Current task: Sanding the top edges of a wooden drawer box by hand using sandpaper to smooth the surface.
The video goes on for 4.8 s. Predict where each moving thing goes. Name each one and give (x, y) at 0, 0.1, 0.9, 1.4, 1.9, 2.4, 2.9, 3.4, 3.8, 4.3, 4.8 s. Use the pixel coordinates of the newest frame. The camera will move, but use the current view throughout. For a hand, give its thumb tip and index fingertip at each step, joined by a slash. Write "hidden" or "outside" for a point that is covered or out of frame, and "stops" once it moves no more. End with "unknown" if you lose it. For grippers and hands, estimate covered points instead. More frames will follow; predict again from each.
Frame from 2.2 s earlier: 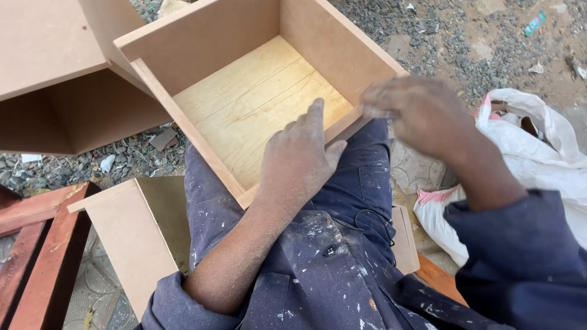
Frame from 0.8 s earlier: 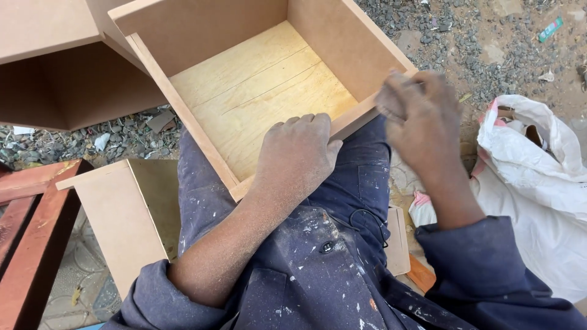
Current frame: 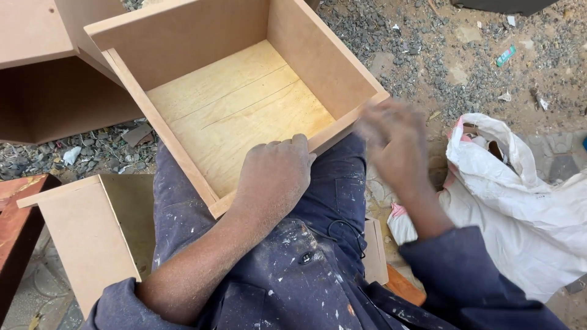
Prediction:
open wooden drawer box with plywood bottom: (237, 92) (236, 95) (258, 96) (267, 111) (250, 129) (238, 115) (232, 111) (256, 90) (262, 72) (260, 91) (246, 101)
folded teal-backed sandpaper: (371, 126) (391, 112) (366, 135) (356, 146) (340, 165) (339, 158) (341, 150) (379, 142) (388, 121) (373, 117) (324, 141)
left hand: (312, 155)/(295, 158) (314, 155)/(295, 156) (279, 181)/(263, 177) (298, 182)/(283, 181) (292, 198)/(314, 168) (289, 200)/(315, 154) (285, 197)/(312, 147) (295, 200)/(318, 152) (311, 189)/(327, 145) (315, 192)/(322, 147) (300, 193)/(309, 148)
right hand: (375, 136)/(361, 113) (391, 125)/(386, 93) (355, 147)/(374, 104) (341, 157)/(364, 118) (333, 173)/(345, 143) (335, 164)/(341, 132) (335, 146)/(353, 120) (364, 152)/(393, 113) (372, 133)/(395, 95) (362, 130)/(372, 91) (337, 155)/(317, 124)

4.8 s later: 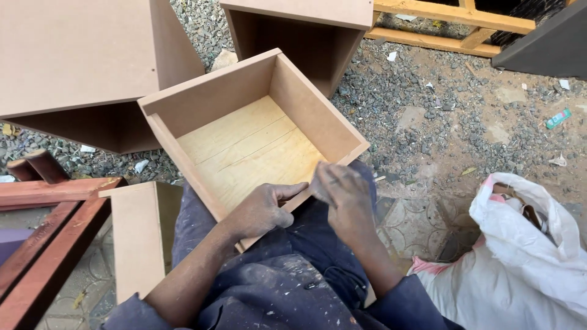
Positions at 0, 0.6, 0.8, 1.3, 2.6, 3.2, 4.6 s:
open wooden drawer box with plywood bottom: (253, 143) (237, 128) (236, 126) (242, 131) (242, 148) (241, 145) (229, 142)
folded teal-backed sandpaper: (321, 183) (337, 161) (288, 198) (336, 158) (356, 181) (326, 195) (375, 167)
left hand: (285, 226)/(304, 188) (269, 226)/(272, 168) (267, 225)/(267, 165) (269, 224)/(272, 170) (253, 227)/(286, 193) (259, 233)/(291, 193) (274, 220)/(288, 182)
right hand: (332, 198)/(315, 167) (342, 169)/(331, 168) (302, 197)/(298, 202) (348, 162)/(344, 160) (346, 194)/(362, 162) (318, 207)/(328, 171) (377, 154)/(380, 142)

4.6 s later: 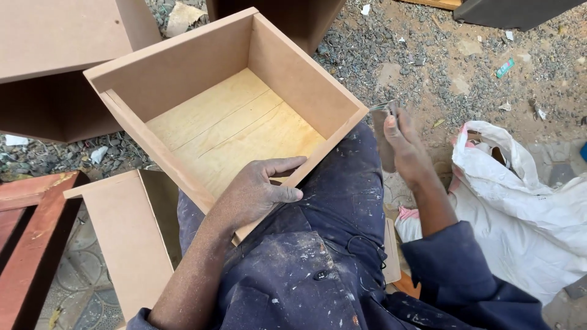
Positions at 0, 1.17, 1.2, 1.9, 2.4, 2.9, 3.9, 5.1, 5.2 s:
open wooden drawer box with plywood bottom: (231, 117) (238, 114) (239, 113) (242, 114) (245, 113) (242, 115) (237, 115) (245, 119) (246, 120)
folded teal-backed sandpaper: (385, 133) (357, 143) (353, 149) (353, 155) (370, 143) (363, 147) (317, 173) (296, 186) (309, 172)
left hand: (294, 198)/(300, 157) (326, 172)/(311, 170) (327, 174)/(313, 171) (332, 159)/(315, 170) (331, 120)/(324, 115) (328, 117)/(319, 113) (318, 104)/(315, 126) (307, 91)/(300, 113) (308, 93)/(301, 116)
right hand: (390, 119)/(385, 107) (336, 139)/(362, 123) (330, 145)/(356, 129) (327, 150)/(361, 127) (351, 135)/(385, 120) (347, 144)/(379, 125) (312, 179)/(314, 146) (292, 206)/(298, 191) (308, 183)/(309, 179)

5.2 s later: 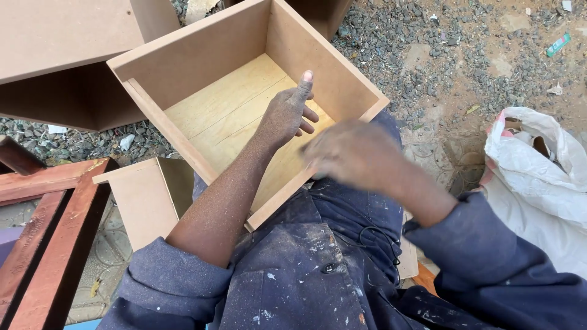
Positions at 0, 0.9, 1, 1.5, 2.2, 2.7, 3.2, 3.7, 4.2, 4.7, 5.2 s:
open wooden drawer box with plywood bottom: (249, 105) (248, 99) (248, 96) (244, 97) (239, 98) (242, 98) (247, 98) (248, 99) (246, 99) (243, 102) (241, 102)
folded teal-backed sandpaper: (310, 156) (344, 141) (321, 163) (320, 166) (362, 119) (372, 117) (389, 114) (377, 116) (346, 131) (355, 129) (387, 113)
left hand: (308, 73)/(308, 98) (323, 82)/(317, 103) (327, 85)/(320, 107) (328, 99)/(330, 118) (331, 102)/(328, 120) (331, 104)/(328, 123) (339, 111)/(330, 126) (339, 107)/(332, 125) (331, 103)/(324, 120) (319, 109)/(316, 125) (326, 117)/(323, 131)
right hand: (306, 167)/(311, 163) (321, 163)/(342, 121) (298, 184)/(328, 135) (306, 152)/(344, 135) (341, 118)/(382, 89) (352, 113)/(392, 89) (371, 111)/(416, 83) (359, 116)/(398, 79) (325, 141)/(353, 106) (340, 135)/(364, 108) (368, 112)/(400, 94)

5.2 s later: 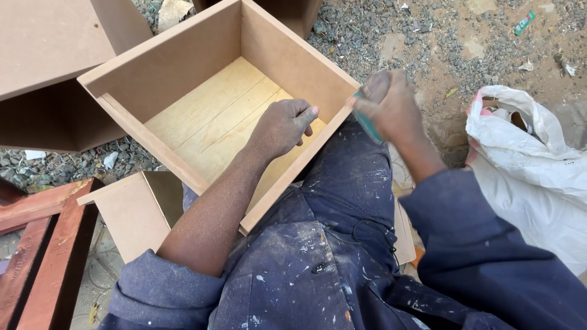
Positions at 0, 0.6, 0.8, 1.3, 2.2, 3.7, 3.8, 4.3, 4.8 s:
open wooden drawer box with plywood bottom: (226, 106) (228, 104) (228, 102) (227, 103) (231, 105) (239, 109) (239, 108) stops
folded teal-backed sandpaper: (372, 103) (361, 114) (374, 100) (352, 122) (356, 116) (318, 142) (299, 174) (324, 132) (331, 124)
left hand: (313, 113)/(311, 128) (333, 132)/(321, 121) (333, 147)/(327, 125) (329, 149)/(330, 131) (325, 111)/(323, 123) (270, 63)/(291, 86) (271, 63)/(292, 87) (275, 64)/(289, 86) (281, 67)/(292, 88)
right hand: (354, 104)/(384, 83) (342, 115)/(378, 87) (352, 100)/(385, 77) (333, 121)/(368, 100) (329, 116)/(362, 94) (311, 149)/(313, 147) (299, 175)/(293, 173) (325, 142)/(319, 136) (335, 129)/(332, 123)

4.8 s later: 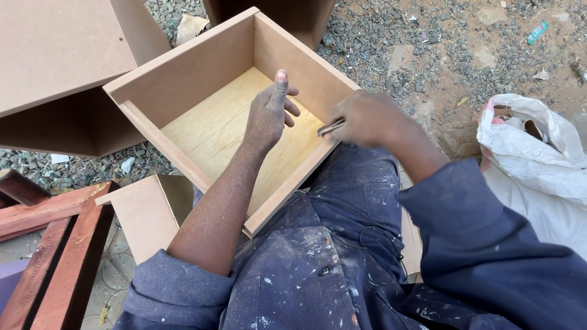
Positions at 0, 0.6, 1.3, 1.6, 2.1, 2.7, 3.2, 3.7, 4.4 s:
folded teal-backed sandpaper: (332, 127) (361, 111) (325, 157) (361, 122) (369, 114) (377, 124) (395, 96) (376, 97) (356, 116)
left hand: (283, 73)/(295, 94) (299, 79)/(309, 101) (322, 134)/(323, 131) (320, 135)/(322, 133) (318, 132)/(319, 137) (329, 158)/(336, 133) (326, 151)/(330, 124) (328, 147)/(330, 129) (328, 140)/(329, 127)
right hand: (336, 132)/(334, 127) (348, 125)/(365, 102) (327, 135)/(344, 124) (357, 88)/(380, 99) (356, 92)/(389, 91) (367, 106)/(379, 106) (382, 85)/(393, 82) (354, 100)/(383, 89) (336, 116)/(367, 103)

